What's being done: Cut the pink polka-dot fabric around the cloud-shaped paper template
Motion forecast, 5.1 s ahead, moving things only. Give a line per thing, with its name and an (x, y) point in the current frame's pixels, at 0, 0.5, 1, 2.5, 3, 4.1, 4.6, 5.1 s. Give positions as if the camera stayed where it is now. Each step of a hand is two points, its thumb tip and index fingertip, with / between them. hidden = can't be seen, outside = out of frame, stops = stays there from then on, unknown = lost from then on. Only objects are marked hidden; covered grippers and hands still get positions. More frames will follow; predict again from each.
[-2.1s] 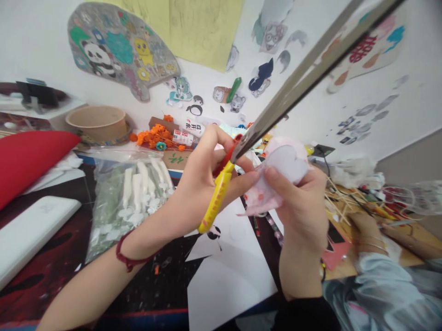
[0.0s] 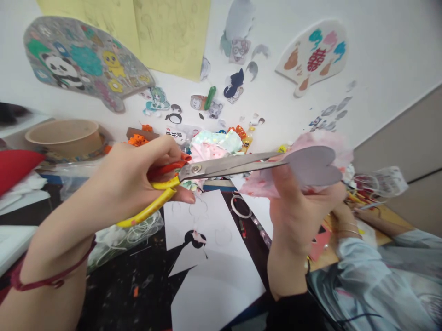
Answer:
scissors with yellow and red handles: (196, 170) (200, 172) (200, 173) (198, 174) (198, 174) (197, 175) (200, 166) (205, 154)
pink dotted fabric with cloud paper template: (307, 165) (307, 167) (312, 167) (318, 170) (318, 170) (318, 171) (311, 167) (244, 180)
left hand: (198, 191)/(172, 169) (203, 195)/(175, 171) (202, 194)/(177, 173) (200, 199)/(175, 173) (200, 200)/(177, 175) (187, 186)/(168, 177) unknown
right hand: (272, 162)/(278, 179) (272, 161)/(272, 163) (277, 161)/(283, 171) (278, 163)/(284, 173) (276, 164)/(286, 172) (280, 162)/(290, 169) (274, 165)/(287, 181) (224, 187)/(234, 195)

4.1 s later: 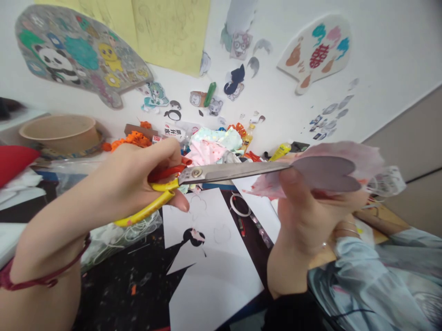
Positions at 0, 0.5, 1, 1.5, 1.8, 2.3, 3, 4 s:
scissors with yellow and red handles: (195, 174) (199, 164) (204, 152) (205, 150) (199, 145) (186, 134) (142, 131) (170, 151)
pink dotted fabric with cloud paper template: (322, 171) (314, 167) (244, 179) (237, 177) (236, 174) (238, 172) (206, 151) (222, 162)
right hand: (282, 162)/(292, 169) (275, 165)/(288, 181) (223, 187)/(233, 194) (220, 180)/(230, 185) (220, 176)/(233, 186) (220, 177)/(232, 186) (194, 190)/(183, 170) (212, 165)/(212, 154)

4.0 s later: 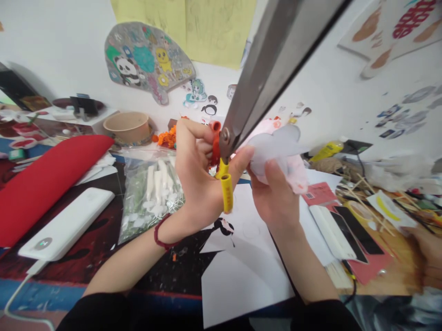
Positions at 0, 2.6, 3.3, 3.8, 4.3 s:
scissors with yellow and red handles: (227, 138) (248, 160) stops
pink dotted fabric with cloud paper template: (275, 152) outside outside hidden hidden
left hand: (275, 154)/(221, 147) (251, 182)/(227, 159) (248, 179)/(225, 164) stops
right hand: (262, 155)/(260, 145) (355, 157)/(400, 149) (351, 161)/(384, 144) unknown

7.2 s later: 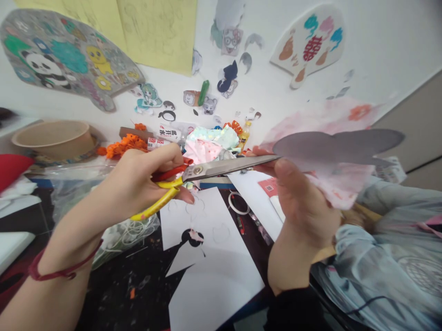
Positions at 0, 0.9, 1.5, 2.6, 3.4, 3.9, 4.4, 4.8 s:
scissors with yellow and red handles: (198, 170) (204, 169) (208, 168) (209, 169) (210, 169) (211, 169) (208, 166) (205, 168)
pink dotted fabric with cloud paper template: (329, 151) (299, 144) (277, 146) hidden (281, 150) (282, 144) (269, 138) (278, 132)
left hand: (192, 187)/(170, 177) (193, 185)/(179, 170) (196, 186)/(185, 171) (193, 185)/(188, 172) unknown
right hand: (274, 162)/(277, 148) (256, 162)/(262, 145) (237, 167)/(249, 147) unknown

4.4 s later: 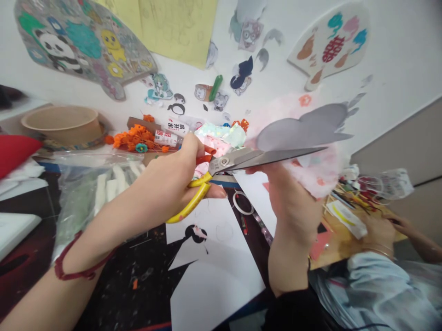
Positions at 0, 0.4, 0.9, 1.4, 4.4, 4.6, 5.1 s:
scissors with yellow and red handles: (223, 163) (219, 165) (222, 165) (223, 165) hidden (170, 124) (194, 145)
pink dotted fabric with cloud paper template: (300, 138) (308, 133) (310, 141) (311, 143) (313, 135) (272, 139) (253, 144)
right hand: (259, 158)/(267, 161) (269, 163)/(282, 160) (269, 165)/(283, 158) (267, 163)/(279, 178) (271, 158)/(273, 173) (246, 162)/(250, 176) (233, 164)/(231, 171)

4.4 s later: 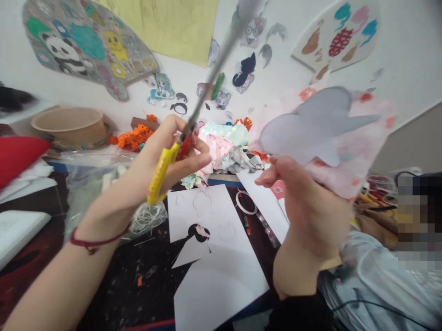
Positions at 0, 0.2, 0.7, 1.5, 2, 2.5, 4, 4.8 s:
scissors with yellow and red handles: hidden (169, 122) (193, 143) (197, 143) (194, 142) (201, 138) (194, 138) (191, 135)
pink dotted fabric with cloud paper template: (318, 131) (274, 136) (254, 141) (250, 143) (250, 142) (258, 139) (251, 138) (250, 139)
right hand: (273, 156)/(276, 172) (247, 160)/(251, 175) (234, 162)/(232, 170) (230, 162)/(232, 174) (233, 161)/(235, 175) (240, 156)/(241, 169) (236, 151)/(238, 167) (237, 152)/(240, 167)

